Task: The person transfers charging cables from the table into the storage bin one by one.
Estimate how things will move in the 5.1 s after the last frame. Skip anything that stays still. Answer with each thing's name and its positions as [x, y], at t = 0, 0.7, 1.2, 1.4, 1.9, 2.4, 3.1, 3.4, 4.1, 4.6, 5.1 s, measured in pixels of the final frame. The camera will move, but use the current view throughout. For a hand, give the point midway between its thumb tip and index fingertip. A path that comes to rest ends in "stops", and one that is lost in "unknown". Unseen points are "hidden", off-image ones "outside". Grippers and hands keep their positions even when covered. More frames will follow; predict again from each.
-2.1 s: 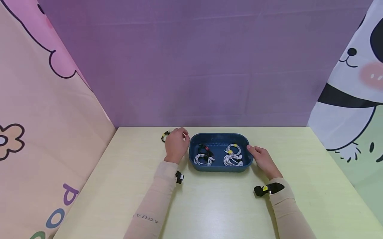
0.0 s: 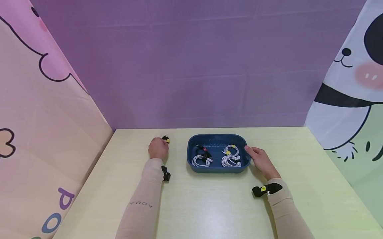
black cable with yellow ties: [165, 140] [164, 140] [164, 139] [163, 139] [163, 140] [164, 141] [165, 141] [165, 140] [165, 133] [165, 130] [168, 127]
left hand: [162, 144] [161, 143] [161, 142] [161, 142] [161, 143] [162, 145] [162, 145] [164, 144] [162, 137] [162, 134] [165, 132]

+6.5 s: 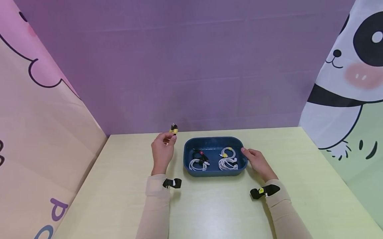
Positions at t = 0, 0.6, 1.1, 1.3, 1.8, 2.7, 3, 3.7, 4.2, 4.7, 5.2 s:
black cable with yellow ties: [174, 130] [177, 131] [178, 131] [179, 132] [183, 132] [189, 135] [191, 136] [193, 137] [195, 138] [197, 139] [200, 140]
left hand: [170, 135] [173, 135] [174, 136] [175, 136] [179, 138] [184, 139] [185, 140] [187, 141] [189, 142] [191, 143] [194, 145]

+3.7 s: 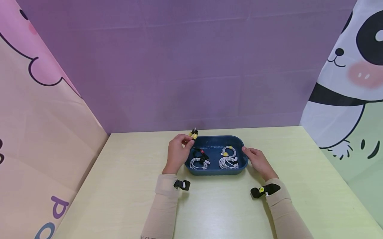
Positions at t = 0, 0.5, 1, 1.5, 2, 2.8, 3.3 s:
black cable with yellow ties: [194, 135] [196, 136] [198, 138] [201, 139] [205, 141] [209, 144] [211, 147]
left hand: [188, 140] [190, 141] [192, 142] [195, 143] [199, 145] [202, 148] [204, 151]

